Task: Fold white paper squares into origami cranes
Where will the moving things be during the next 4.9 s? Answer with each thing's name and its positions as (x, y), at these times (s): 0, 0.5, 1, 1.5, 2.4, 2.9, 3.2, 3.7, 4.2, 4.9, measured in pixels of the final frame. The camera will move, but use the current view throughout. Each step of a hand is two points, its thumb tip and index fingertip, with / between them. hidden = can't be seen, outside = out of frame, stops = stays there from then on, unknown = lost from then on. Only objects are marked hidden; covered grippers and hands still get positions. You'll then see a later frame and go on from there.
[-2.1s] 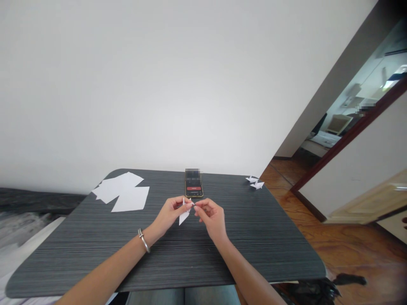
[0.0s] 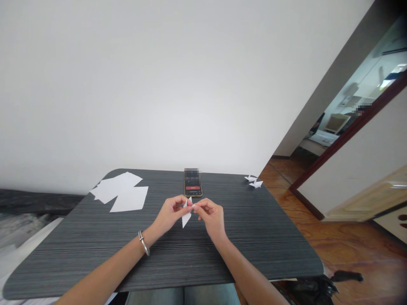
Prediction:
white origami crane: (188, 213) (187, 213) (187, 213) (187, 208) (191, 204) (193, 207) (194, 209) (195, 209) (195, 211) (192, 204)
left hand: (193, 208)/(192, 208) (192, 207)/(190, 207) (192, 209)/(190, 209) (189, 202)/(187, 204) (186, 198)/(188, 200) (190, 203)/(188, 208) (192, 205)/(189, 211) (192, 206)/(189, 211) (192, 207)/(189, 213) (188, 201)/(186, 205)
right hand: (194, 206)/(194, 208) (198, 202)/(193, 207) (193, 205)/(193, 209) (193, 205)/(191, 213) (194, 208)/(194, 216) (199, 205)/(195, 198) (196, 208)/(194, 207) (198, 206)/(196, 208) (197, 206)/(197, 212) (196, 204)/(196, 211)

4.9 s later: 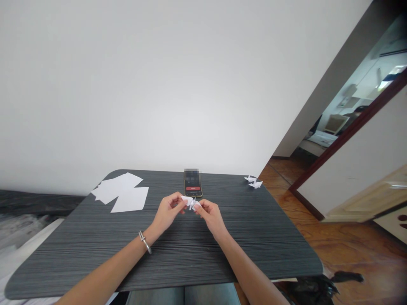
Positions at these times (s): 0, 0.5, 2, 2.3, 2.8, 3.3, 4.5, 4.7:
white origami crane: (192, 204) (191, 205) (191, 206) (189, 206) (193, 210) stops
left hand: (188, 201)/(186, 206) (185, 197)/(187, 207) (188, 204)/(188, 205) (185, 201)/(186, 203) (188, 204)/(188, 198) (189, 214)/(197, 213) stops
right hand: (196, 204)/(196, 211) (195, 204)/(197, 212) (192, 209)/(195, 213) (198, 202)/(195, 213) (201, 204)/(204, 212) stops

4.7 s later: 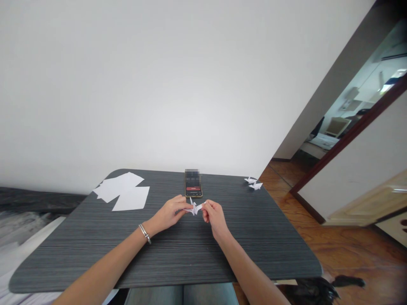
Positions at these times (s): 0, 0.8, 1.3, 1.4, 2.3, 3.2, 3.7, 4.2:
white origami crane: (195, 209) (194, 209) (196, 205) (197, 204) (208, 199) (268, 194) hidden hidden
left hand: (189, 209)/(195, 210) (189, 210)/(195, 210) (189, 207)/(191, 203) (187, 204)/(189, 205) (180, 199)/(186, 198) (189, 199)/(192, 198) stops
right hand: (203, 205)/(204, 211) (203, 204)/(205, 212) (205, 201)/(206, 209) (205, 201)/(206, 209) (216, 197)/(216, 204) (276, 195)/(275, 199) unknown

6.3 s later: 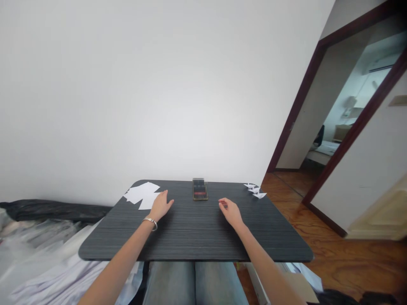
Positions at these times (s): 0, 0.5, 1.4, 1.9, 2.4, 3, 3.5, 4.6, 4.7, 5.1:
white paper square: (149, 201) (155, 200) (193, 217) (201, 228) (202, 228) (200, 233) (201, 239) (201, 239) (201, 236) (204, 239)
left hand: (172, 200)/(169, 191) (166, 209)/(161, 202) (190, 235)/(194, 219) (193, 230)/(198, 225) (196, 232)/(201, 221) (197, 257)/(200, 231) (196, 265)/(200, 240) (189, 242)/(195, 240) (189, 243)/(195, 240) (187, 248)/(191, 229)
right hand: (221, 204)/(219, 202) (215, 215)/(214, 207) (216, 215)/(214, 207) (216, 215)/(215, 208) (216, 215)/(215, 207) (211, 248)/(206, 235) (209, 267)/(207, 242) (211, 249)/(209, 236) (211, 246)/(209, 237) (215, 248)/(212, 239)

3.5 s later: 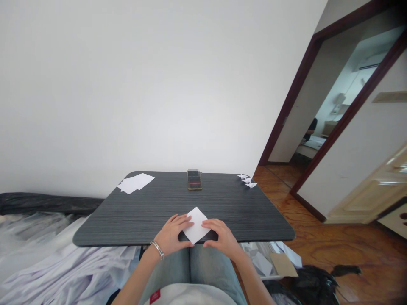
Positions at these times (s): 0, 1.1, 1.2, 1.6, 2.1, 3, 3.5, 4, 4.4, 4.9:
white paper square: (195, 225) (196, 225) (196, 222) (198, 225) (197, 227) (197, 225) (197, 220) (195, 223) (192, 221) (192, 217)
left hand: (191, 246)/(194, 225) (184, 226)/(190, 225) (184, 227)/(190, 224) (182, 231)/(186, 214) (183, 222)/(185, 213) (185, 220)/(183, 207) (190, 222)/(188, 218) (185, 221)/(185, 219) (180, 220)/(177, 225) (182, 221)/(178, 226)
right hand: (203, 247)/(201, 226) (205, 231)/(203, 220) (205, 229)/(203, 221) (208, 230)/(206, 222) (209, 232)/(205, 224) (211, 226)/(211, 224) (201, 235)/(197, 232) (209, 226)/(210, 233) (220, 221)/(216, 218) (209, 232)/(203, 225)

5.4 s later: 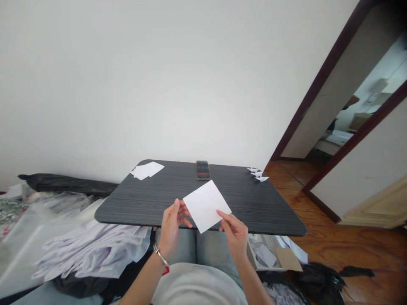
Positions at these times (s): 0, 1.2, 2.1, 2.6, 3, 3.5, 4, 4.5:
white paper square: (207, 206) (214, 221) (213, 222) (213, 224) (213, 223) (213, 213) stops
left hand: (183, 202)/(192, 206) (193, 210)/(194, 195) (197, 223)/(198, 227) (196, 223)/(198, 227) (195, 223)/(197, 226) (200, 218)/(193, 226) (201, 215)/(194, 222) (204, 216)/(194, 204)
right hand: (222, 219)/(217, 212) (222, 225)/(220, 221) (220, 228)/(219, 224) (219, 228)/(218, 225) (220, 227)/(220, 226) (221, 218)/(217, 215) stops

